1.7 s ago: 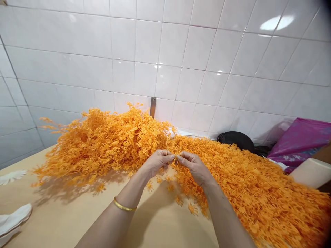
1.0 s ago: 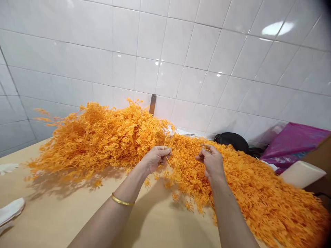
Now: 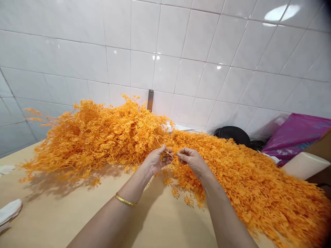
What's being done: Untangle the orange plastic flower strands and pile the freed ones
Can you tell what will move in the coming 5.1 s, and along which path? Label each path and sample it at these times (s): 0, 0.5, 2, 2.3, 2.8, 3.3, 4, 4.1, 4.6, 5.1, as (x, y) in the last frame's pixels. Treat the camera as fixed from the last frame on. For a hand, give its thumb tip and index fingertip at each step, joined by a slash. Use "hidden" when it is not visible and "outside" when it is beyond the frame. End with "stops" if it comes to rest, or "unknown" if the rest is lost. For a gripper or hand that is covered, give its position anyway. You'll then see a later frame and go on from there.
thin orange plastic stem: (170, 154) (168, 158) (161, 149) (157, 147) (161, 151) (155, 147) (167, 152) (172, 155) (172, 160) (170, 163)
left hand: (166, 145)/(171, 150) (163, 146)/(164, 152) (157, 141)/(158, 147) (154, 140)/(155, 146) (155, 140)/(157, 147) (153, 141)/(154, 146) (162, 144)/(168, 145) (168, 147)/(174, 146) (172, 151)/(181, 152) (173, 155)/(175, 159)
right hand: (176, 153)/(180, 157) (199, 143)/(201, 146) (200, 143)/(201, 147) (176, 163)/(172, 154) (167, 167)/(176, 172) (174, 164)/(172, 159) (185, 171)/(181, 157) (187, 168)/(184, 153) (173, 163)/(174, 167) (174, 169)/(172, 168)

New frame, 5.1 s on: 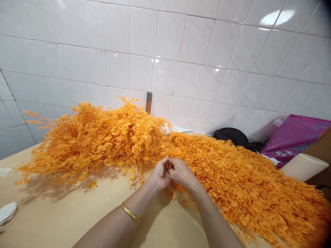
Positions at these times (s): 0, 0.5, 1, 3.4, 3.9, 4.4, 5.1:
tangled heap of orange plastic flower strands: (97, 141) (97, 141) (97, 141) (97, 141) (97, 141) (113, 138) (106, 142)
thin orange plastic stem: (168, 165) (171, 156) (174, 153) hidden hidden hidden hidden
right hand: (172, 171)/(169, 170) (176, 157)/(179, 159) (176, 155)/(179, 158) unknown

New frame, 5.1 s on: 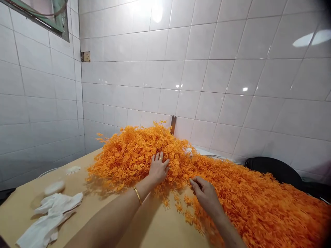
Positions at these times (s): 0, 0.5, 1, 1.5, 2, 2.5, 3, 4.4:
tangled heap of orange plastic flower strands: (141, 157) (131, 155) (130, 155) (132, 154) (132, 155) (132, 156) (132, 155) (144, 153)
left hand: (170, 166)/(170, 159) (168, 175)/(169, 168) (168, 155)/(169, 151) (169, 164)/(166, 148) (170, 166)/(166, 153) (174, 166)/(166, 151) (175, 164)/(166, 150) (137, 121)/(136, 124)
right hand: (190, 179)/(194, 189) (169, 142)/(166, 140) (171, 143)/(172, 142) (182, 142)/(182, 144) (169, 144)/(170, 143) (172, 142)/(172, 146) (173, 150)/(174, 153) (167, 175)/(169, 162)

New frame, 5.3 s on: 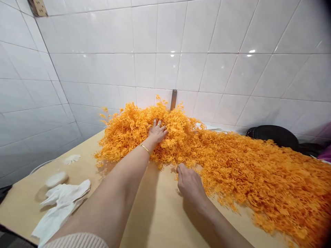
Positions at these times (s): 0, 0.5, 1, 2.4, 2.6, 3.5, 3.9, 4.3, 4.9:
tangled heap of orange plastic flower strands: (147, 136) (148, 135) (149, 136) (147, 135) (148, 140) (154, 151) (153, 151) (157, 152) (151, 152)
left hand: (167, 131)/(166, 127) (168, 128)/(165, 126) (125, 119)/(124, 116) (150, 166)/(151, 156) (139, 143)/(146, 137) (132, 118)/(129, 110) (121, 126)/(119, 123) (119, 126)/(116, 125) (126, 119)/(122, 116)
right hand: (181, 171)/(180, 177) (183, 172)/(181, 168) (160, 150)/(162, 138) (158, 128)/(157, 130) (165, 133)/(165, 135) (134, 129)/(139, 131) (161, 200)/(163, 212) unknown

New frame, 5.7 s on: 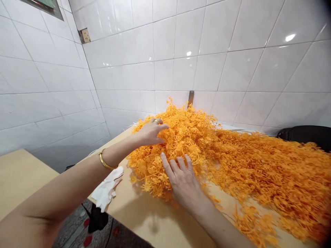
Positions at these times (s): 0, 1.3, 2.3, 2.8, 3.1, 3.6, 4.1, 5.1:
tangled heap of orange plastic flower strands: (173, 147) (177, 154) (180, 145) (175, 145) (172, 144) (169, 143) (174, 143) (161, 141)
left hand: (165, 145)/(170, 132) (150, 130)/(152, 118) unknown

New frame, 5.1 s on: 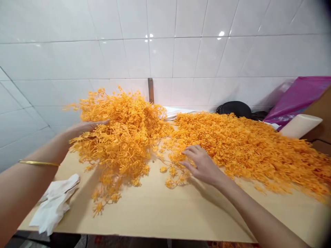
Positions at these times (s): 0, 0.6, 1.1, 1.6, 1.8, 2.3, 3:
branched orange plastic flower sprig: (175, 174) (171, 172) (222, 106) (173, 170) (170, 170) (180, 175) (183, 179)
left hand: (110, 119)/(106, 120) (135, 164)/(134, 137) (122, 155)/(124, 134) (169, 138)/(165, 137) (168, 133)/(166, 135) (175, 142)/(173, 145) (177, 146)/(171, 150)
right hand: (182, 161)/(182, 156) (166, 155)/(166, 158) (209, 124)/(209, 130) (173, 146)/(173, 150) (170, 153)/(168, 155) (179, 141)/(178, 143) (199, 133)/(198, 136)

